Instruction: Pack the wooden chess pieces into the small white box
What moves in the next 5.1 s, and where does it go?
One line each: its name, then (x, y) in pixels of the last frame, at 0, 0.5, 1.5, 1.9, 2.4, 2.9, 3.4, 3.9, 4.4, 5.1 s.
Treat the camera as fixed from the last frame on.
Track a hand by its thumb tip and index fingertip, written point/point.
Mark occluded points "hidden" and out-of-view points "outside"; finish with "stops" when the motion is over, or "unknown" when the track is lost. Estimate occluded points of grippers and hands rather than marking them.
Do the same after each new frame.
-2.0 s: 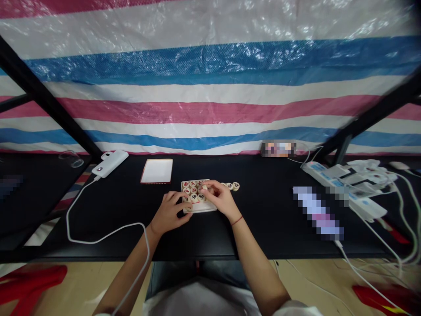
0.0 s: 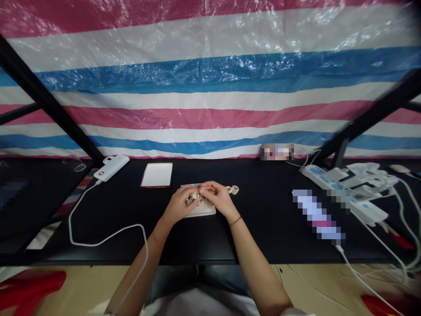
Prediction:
round wooden chess piece: (195, 195) (194, 200) (194, 210) hidden hidden hidden hidden (195, 212) hidden hidden
round wooden chess piece: (228, 189) (228, 189) (228, 189) (225, 190) (213, 193) (200, 195) (202, 202) (205, 210) hidden hidden
left hand: (198, 199)/(199, 194) (196, 214)/(195, 213) (191, 217)/(196, 206) (193, 208)/(198, 208) (196, 200)/(201, 194) (201, 199)/(203, 193) (203, 212)/(203, 211) (204, 214)/(203, 208) (211, 216)/(211, 210) (210, 217)/(207, 213)
right hand: (200, 191)/(201, 188) (208, 188)/(209, 186) (194, 214)/(196, 213) (221, 193)/(217, 188) (221, 189)/(219, 187) (207, 191)/(209, 178) (216, 186)/(216, 181) (213, 205)/(211, 199) (232, 189)/(229, 188) (231, 190)/(229, 185)

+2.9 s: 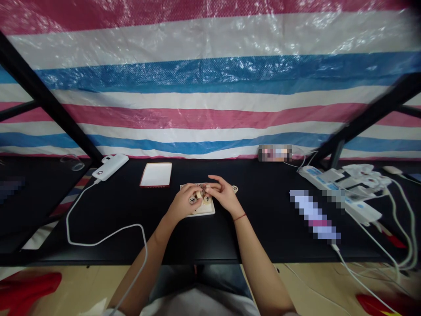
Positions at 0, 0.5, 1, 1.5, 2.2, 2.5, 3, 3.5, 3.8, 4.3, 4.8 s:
round wooden chess piece: (199, 194) (202, 201) (205, 209) hidden hidden hidden hidden hidden hidden hidden (199, 203)
round wooden chess piece: (235, 189) (235, 189) (235, 189) (234, 190) (232, 190) (232, 190) (231, 190) (211, 198) (212, 198) (214, 198) (207, 202)
left hand: (200, 198)/(203, 192) (202, 211)/(202, 210) (203, 213)/(202, 207) (210, 215)/(210, 209) (209, 216)/(206, 212) (205, 215)/(204, 210) (207, 216)/(206, 210) (212, 204)/(213, 193) (208, 206)/(210, 205) (208, 212)/(207, 208) (202, 214)/(199, 190)
right hand: (206, 190)/(208, 178) (215, 185)/(216, 180) (212, 204)/(210, 198) (231, 188)/(228, 187) (230, 189)/(228, 185) (230, 190)/(229, 185) (229, 191)/(228, 186) (209, 200)/(210, 191) (216, 193)/(217, 187) (210, 203)/(211, 196) (209, 211)/(209, 207)

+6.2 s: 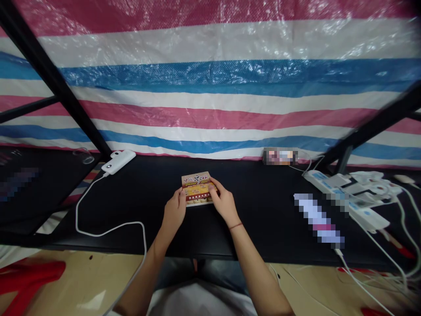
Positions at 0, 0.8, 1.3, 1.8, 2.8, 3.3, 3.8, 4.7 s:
printed box lid with white inside: (197, 188) (199, 191) (198, 191) (199, 191) (199, 175) (212, 174) (203, 181) (199, 187)
left hand: (182, 191)/(185, 188) (185, 198)/(183, 198) (185, 198)/(183, 190) (187, 201)/(186, 191) (187, 180)/(187, 173) (194, 198)/(195, 200) (187, 183)/(187, 178) (188, 194)/(192, 189)
right hand: (211, 187)/(208, 180) (212, 197)/(210, 189) (210, 198)/(209, 190) (211, 201)/(210, 191) (215, 174)/(214, 173) (229, 174)/(229, 173) (220, 181)/(219, 176) (206, 191)/(210, 189)

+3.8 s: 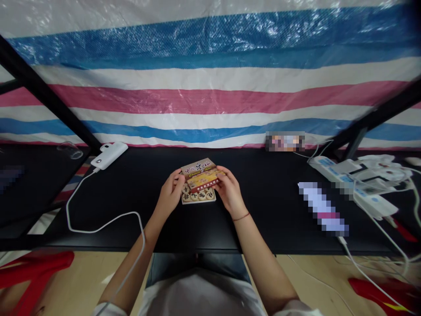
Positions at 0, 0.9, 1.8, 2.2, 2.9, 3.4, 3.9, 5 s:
left hand: (183, 178)/(183, 172) (186, 188)/(189, 182) (178, 167)/(176, 169) (177, 169)/(176, 172) (177, 169)/(175, 175) (177, 169)/(175, 175) (177, 168)/(175, 175) (195, 188)/(192, 170)
right hand: (219, 173)/(218, 168) (205, 184)/(209, 182) (214, 168)/(216, 173) (215, 168)/(216, 175) (215, 170)/(216, 177) (214, 170)/(217, 178) (214, 170)/(217, 178) (213, 165)/(210, 173)

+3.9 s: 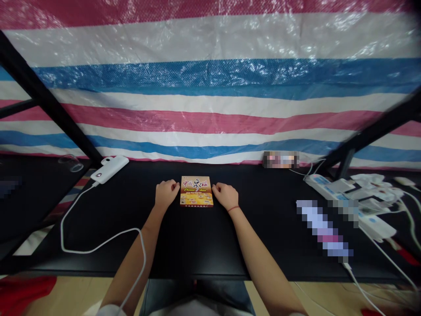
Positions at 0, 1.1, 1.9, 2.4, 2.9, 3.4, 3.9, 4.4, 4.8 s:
printed box lid with white inside: (197, 190) (196, 191) (170, 185) (161, 192) stops
round wooden chess piece with red character: hidden hidden hidden hidden hidden hidden (209, 179) (218, 177) (218, 177)
left hand: (177, 184)/(175, 190) (195, 205)/(192, 186) (169, 192)/(161, 178) (177, 191)/(178, 188) (174, 190)/(175, 190) (183, 181)/(180, 182) (204, 179)/(202, 177) (180, 181)/(179, 183) (181, 181)/(180, 183)
right hand: (214, 186)/(217, 195) (213, 182)/(210, 190) (212, 184)/(209, 183) (209, 187)/(205, 185) (207, 190)/(203, 187) (206, 188)/(203, 186) (209, 184)/(208, 176) (218, 180)/(217, 179) (207, 186)/(205, 189)

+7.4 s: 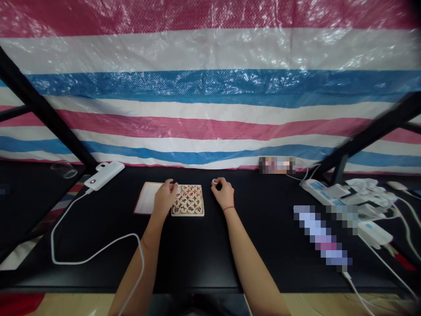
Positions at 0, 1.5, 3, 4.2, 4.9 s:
round wooden chess piece with red character: hidden (186, 186) (202, 184) (217, 183) (219, 183)
left hand: (175, 184)/(173, 181) (186, 187)/(185, 188) (197, 192)/(198, 184) (185, 188)/(188, 187) (186, 188)/(189, 188)
right hand: (214, 185)/(215, 183) (200, 191)/(201, 185) (210, 185)/(208, 183) (224, 176)/(225, 174) (217, 185)/(221, 184)

